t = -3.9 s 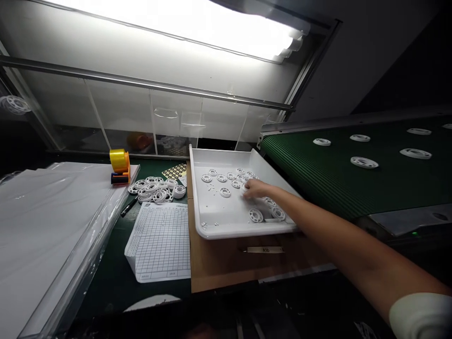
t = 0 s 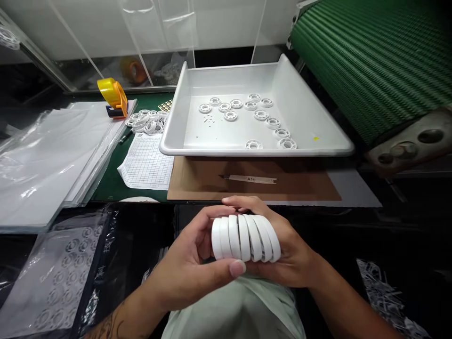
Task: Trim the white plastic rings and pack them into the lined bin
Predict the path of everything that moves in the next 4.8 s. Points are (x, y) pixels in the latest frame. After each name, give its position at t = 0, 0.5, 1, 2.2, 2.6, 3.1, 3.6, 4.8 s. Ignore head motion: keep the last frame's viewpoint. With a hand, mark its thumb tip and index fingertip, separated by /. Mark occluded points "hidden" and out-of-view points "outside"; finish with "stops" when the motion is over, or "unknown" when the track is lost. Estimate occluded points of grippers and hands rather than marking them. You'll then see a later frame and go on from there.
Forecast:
stack of white plastic rings: (245, 237) (239, 236) (235, 244) (232, 248) (234, 239) (235, 232) (238, 232) (240, 258)
left hand: (244, 264)/(235, 217) (249, 259)/(232, 215) (244, 257)/(237, 223) (236, 254)/(231, 221) (242, 248)/(233, 220) (248, 253)/(235, 214) (254, 260)/(235, 212) (260, 312)/(243, 234)
right hand: (235, 270)/(225, 205) (236, 267)/(226, 207) (229, 281)/(220, 230) (232, 270)/(222, 252) (244, 247)/(221, 235) (233, 265)/(222, 223) (237, 265)/(220, 207) (271, 197)/(279, 213)

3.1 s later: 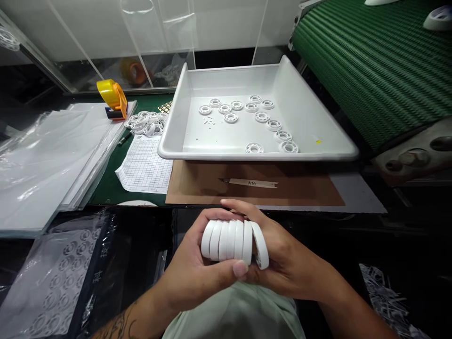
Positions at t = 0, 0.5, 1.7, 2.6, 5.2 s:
stack of white plastic rings: (234, 242) (238, 243) (240, 272) (230, 248) (218, 247)
left hand: (249, 266)/(235, 222) (255, 274)/(235, 220) (261, 335)/(243, 245) (249, 277)/(233, 227) (239, 260)/(215, 221)
right hand: (232, 278)/(221, 231) (236, 280)/(219, 216) (273, 207)/(282, 223) (225, 273)/(221, 223) (277, 259)/(275, 266)

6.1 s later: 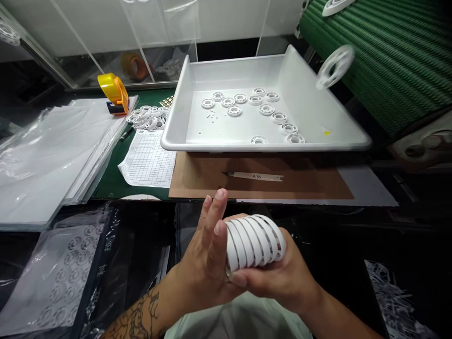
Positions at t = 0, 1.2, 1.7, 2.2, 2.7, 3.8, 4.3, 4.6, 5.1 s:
stack of white plastic rings: (254, 242) (267, 239) (259, 242) (260, 242) (261, 247) (226, 238) (224, 242) stops
left hand: (253, 272)/(221, 233) (265, 262)/(252, 215) (259, 253)/(250, 221) (263, 263)/(252, 226) (264, 271)/(259, 224) (240, 267)/(230, 219) (222, 261)/(225, 218) (218, 252)/(226, 219) (221, 250)/(226, 217)
right hand: (229, 284)/(228, 242) (251, 268)/(252, 205) (258, 296)/(242, 217) (251, 258)/(239, 220) (260, 286)/(240, 225) (257, 322)/(233, 240) (288, 236)/(283, 253) (269, 243)/(263, 243) (264, 269)/(250, 256)

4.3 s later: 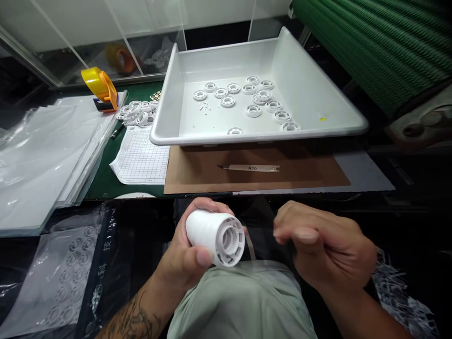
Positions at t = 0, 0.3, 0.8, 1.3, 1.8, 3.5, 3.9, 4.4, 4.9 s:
stack of white plastic rings: (215, 236) (217, 238) (218, 236) (218, 228) (218, 231) (197, 237) (171, 224) (177, 222) (168, 241)
single white plastic ring: (230, 242) (230, 241) (231, 238) (276, 189) (268, 200) hidden (190, 174) stops
craft knife labeled A16: (250, 168) (250, 168) (250, 168) (250, 168) (250, 168) (250, 168) (250, 168) (251, 169) (206, 247)
left hand: (212, 256)/(217, 212) (208, 247)/(218, 212) (211, 244)/(219, 211) (216, 218)/(222, 211) (211, 222)/(224, 210) (205, 241)/(206, 215) (165, 212)/(179, 207) (171, 213)/(183, 205) (200, 270)/(165, 229)
right hand: (282, 226)/(278, 243) (264, 234)/(256, 235) (258, 261)/(243, 248) (296, 197)/(270, 198) (280, 210)/(260, 213) unknown

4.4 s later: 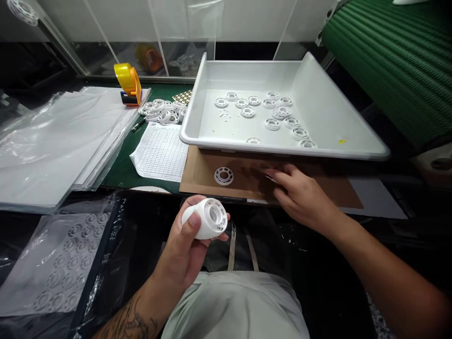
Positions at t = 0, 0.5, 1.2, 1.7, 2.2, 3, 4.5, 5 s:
stack of white plastic rings: (205, 218) (208, 235) (205, 239) (204, 242) (204, 241) (219, 231) stops
craft knife labeled A16: (271, 178) (256, 241) (237, 232) (244, 242) (233, 237) (284, 240) (268, 237) (265, 238)
left hand: (204, 209)/(208, 203) (238, 267)/(210, 223) (242, 269)/(212, 229) (240, 272)/(211, 232) (239, 271)/(210, 232) (211, 219)/(227, 215) (214, 215)/(229, 209) (204, 207)/(226, 215)
right hand: (269, 185)/(255, 171) (244, 244)/(225, 207) (242, 247)/(224, 210) (239, 257)/(222, 211) (238, 253)/(219, 211) (254, 246)/(252, 233) (238, 241)/(235, 233) (231, 240)/(234, 248)

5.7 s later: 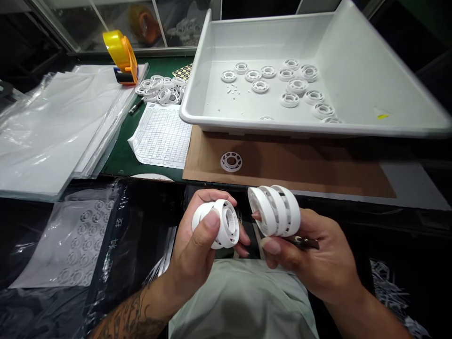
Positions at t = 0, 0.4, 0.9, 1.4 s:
stack of white plastic rings: (219, 224) (237, 222) (219, 218) (221, 221)
craft knife labeled A16: (304, 242) (284, 251) (309, 230) (309, 233)
left hand: (218, 207)/(231, 203) (219, 213)/(231, 202) (214, 197)/(230, 192) (207, 212)/(231, 198)
right hand: (248, 237)/(256, 246) (233, 250)/(236, 250) (256, 223)/(256, 226) (255, 237)/(256, 234)

